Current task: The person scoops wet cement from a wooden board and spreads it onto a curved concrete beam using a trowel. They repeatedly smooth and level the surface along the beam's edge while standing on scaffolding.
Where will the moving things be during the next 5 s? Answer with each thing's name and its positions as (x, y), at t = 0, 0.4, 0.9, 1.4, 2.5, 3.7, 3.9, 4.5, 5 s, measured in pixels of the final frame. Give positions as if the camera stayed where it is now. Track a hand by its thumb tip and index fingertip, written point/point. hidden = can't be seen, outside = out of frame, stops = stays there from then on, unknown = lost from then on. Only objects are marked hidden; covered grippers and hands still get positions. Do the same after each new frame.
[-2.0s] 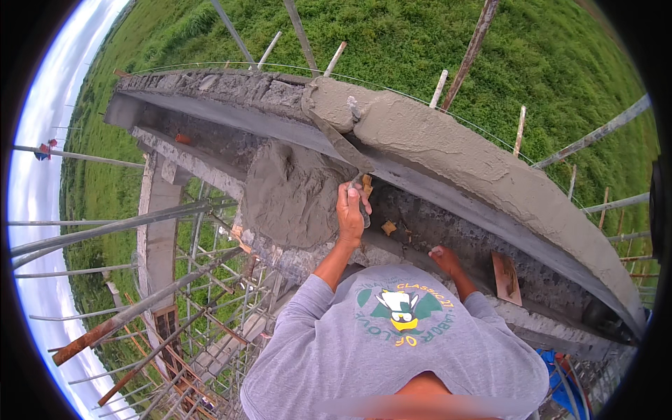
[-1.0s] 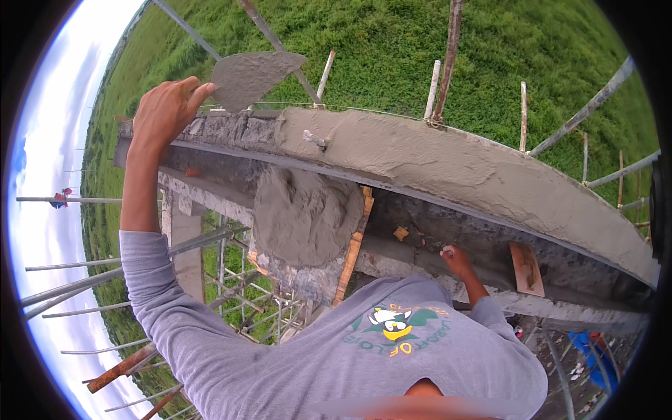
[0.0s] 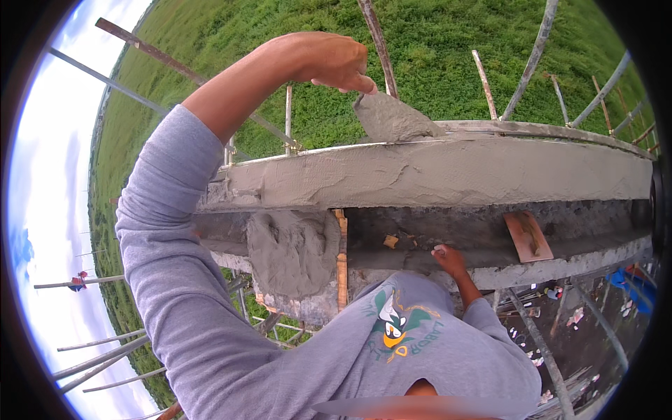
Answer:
pointed steel trowel with yellow and black handle: (388, 118) (474, 91) (203, 172) (266, 253) (298, 267) (245, 240) (261, 238) (257, 277) (294, 258)
left hand: (367, 88)/(331, 85) (442, 70)/(409, 89) (176, 229)/(201, 229) (286, 270)/(278, 271) (301, 279)/(314, 276) (256, 254)/(254, 256) (271, 251)/(270, 252) (256, 291)/(254, 290) (279, 262)/(279, 259)
right hand: (432, 253)/(436, 250) (430, 254)/(435, 252) (406, 263)/(406, 254) (272, 230)/(268, 215) (239, 179)/(257, 151) (258, 162)/(277, 154) (257, 160)/(279, 154) (262, 154)/(281, 145) (259, 166)/(281, 160)

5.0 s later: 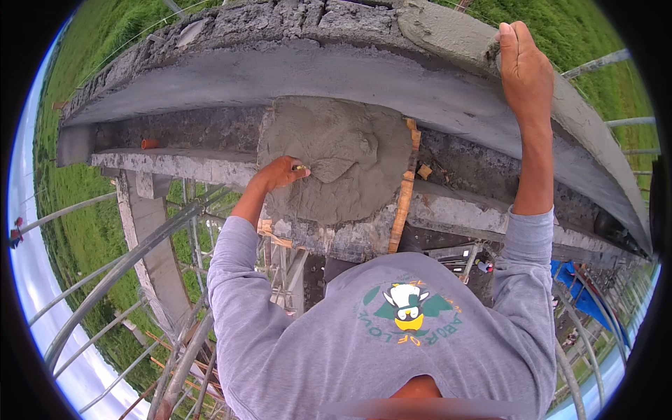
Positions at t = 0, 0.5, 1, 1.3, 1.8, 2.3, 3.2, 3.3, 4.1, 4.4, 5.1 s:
pointed steel trowel with yellow and black handle: (328, 170) (332, 147) (308, 33) outside outside outside (379, 37) (375, 33) (315, 73) (391, 68) (291, 163)
left hand: (309, 174)/(299, 171) (309, 163)/(300, 154) (226, 66)/(221, 49) (268, 1)/outside (244, 28)/(246, 0) (213, 58)/(197, 43) (337, 70)/(305, 61) (335, 65)/(301, 57) (317, 119)/(318, 115) (395, 116)/(384, 109) (277, 193)/(266, 189)
right hand: (504, 28)/(506, 39) (507, 32)/(507, 42) (493, 28)/(499, 38) (493, 26)/(498, 37) (492, 26)/(497, 37) (491, 25)/(496, 37) (478, 21)/(488, 34) (478, 21)/(487, 34) (482, 23)/(491, 35) (484, 27)/(494, 36) (487, 37)/(489, 39)

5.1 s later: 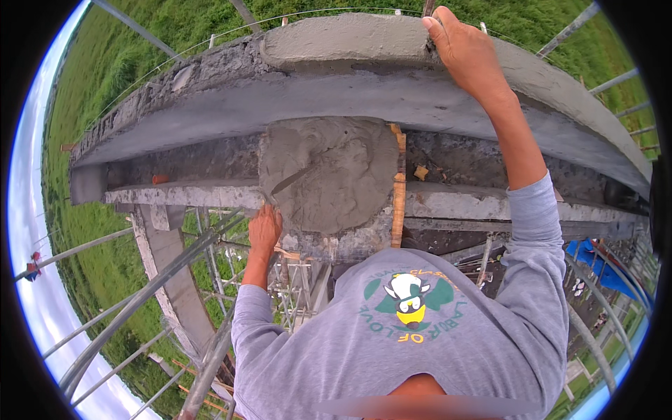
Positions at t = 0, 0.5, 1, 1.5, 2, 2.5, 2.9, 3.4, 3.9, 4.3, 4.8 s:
pointed steel trowel with yellow and black handle: (290, 182) (301, 144) (362, 106) (339, 82) (339, 90) (451, 108) (327, 81) (295, 176) (327, 142) (351, 95) (280, 93)
left hand: (281, 211)/(271, 208) (291, 169)/(284, 166) (334, 143)/(323, 134) (312, 120)/(305, 117) (337, 125)/(345, 133) (435, 138)/(425, 130) (330, 118)/(322, 118) (286, 201)/(279, 195) (313, 167)/(305, 162) (332, 137)/(321, 129) (281, 129)/(286, 129)
right hand: (430, 30)/(435, 32) (434, 21)/(452, 29) (427, 24)/(443, 25) (430, 23)/(446, 29) (431, 24)/(448, 28) (427, 25)/(445, 28) (433, 22)/(449, 27) (437, 21)/(452, 27) (439, 20)/(454, 28) stops

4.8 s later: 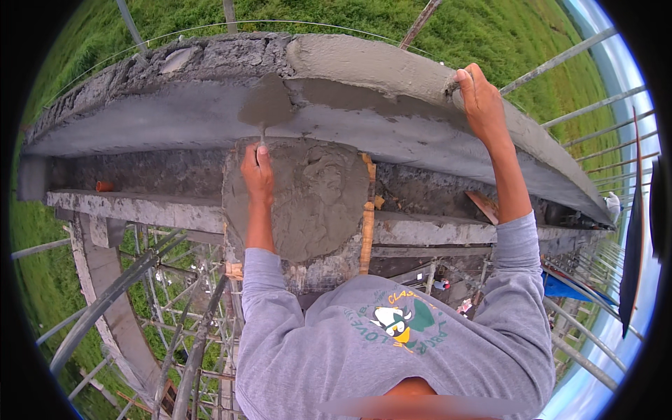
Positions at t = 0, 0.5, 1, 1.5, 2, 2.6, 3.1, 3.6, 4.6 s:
pointed steel trowel with yellow and black handle: (267, 106) (384, 118) (401, 157) (298, 157) (261, 156) (300, 181) (299, 180) (247, 38) (230, 26)
left hand: (263, 145)/(264, 146) (372, 153)/(372, 155) (382, 188)/(371, 184) (280, 172)/(274, 164) (238, 173)/(231, 168) (278, 185)/(266, 187) (268, 192)/(255, 200) (181, 48)/(162, 55) (175, 77)/(168, 56)

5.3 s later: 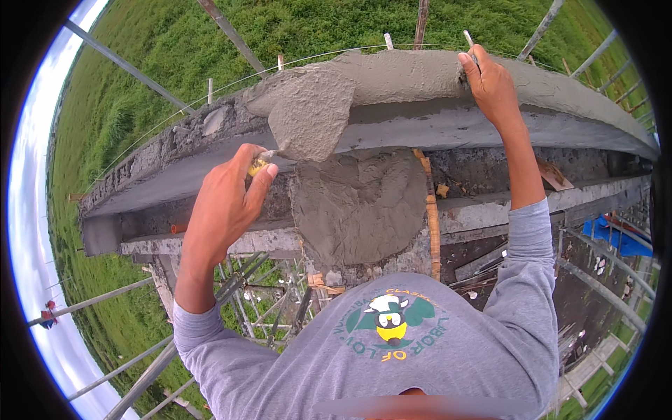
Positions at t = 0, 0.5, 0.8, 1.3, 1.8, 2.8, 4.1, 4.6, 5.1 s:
pointed steel trowel with yellow and black handle: (309, 119) (257, 121) (226, 143) (386, 101) (268, 157) (335, 205) (297, 140) (271, 140) (306, 134)
left hand: (273, 169)/(259, 160) (234, 158)/(219, 170) (210, 184)/(200, 195) (363, 166)/(346, 156) (291, 189)/(282, 187) (317, 229)/(313, 219) (275, 184)/(264, 176) (254, 179)/(251, 176) (310, 169)/(329, 172)
right hand: (462, 54)/(472, 61) (459, 54)/(466, 58) (456, 55)/(462, 54) (455, 54)/(464, 57) (462, 52)/(471, 60) (468, 57)/(476, 62) (473, 52)/(483, 60) stops

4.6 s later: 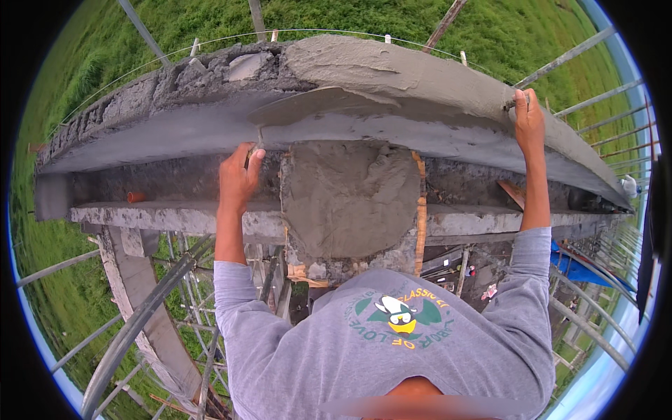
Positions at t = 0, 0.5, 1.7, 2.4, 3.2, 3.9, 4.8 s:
pointed steel trowel with yellow and black handle: (289, 109) (327, 112) (326, 134) (340, 184) (364, 185) (301, 169) (368, 197)
left hand: (261, 149)/(254, 146) (325, 151)/(340, 157) (302, 160)/(288, 162) (327, 205)/(322, 192) (335, 190)/(335, 180) (285, 175)/(280, 163) (344, 213)/(333, 211)

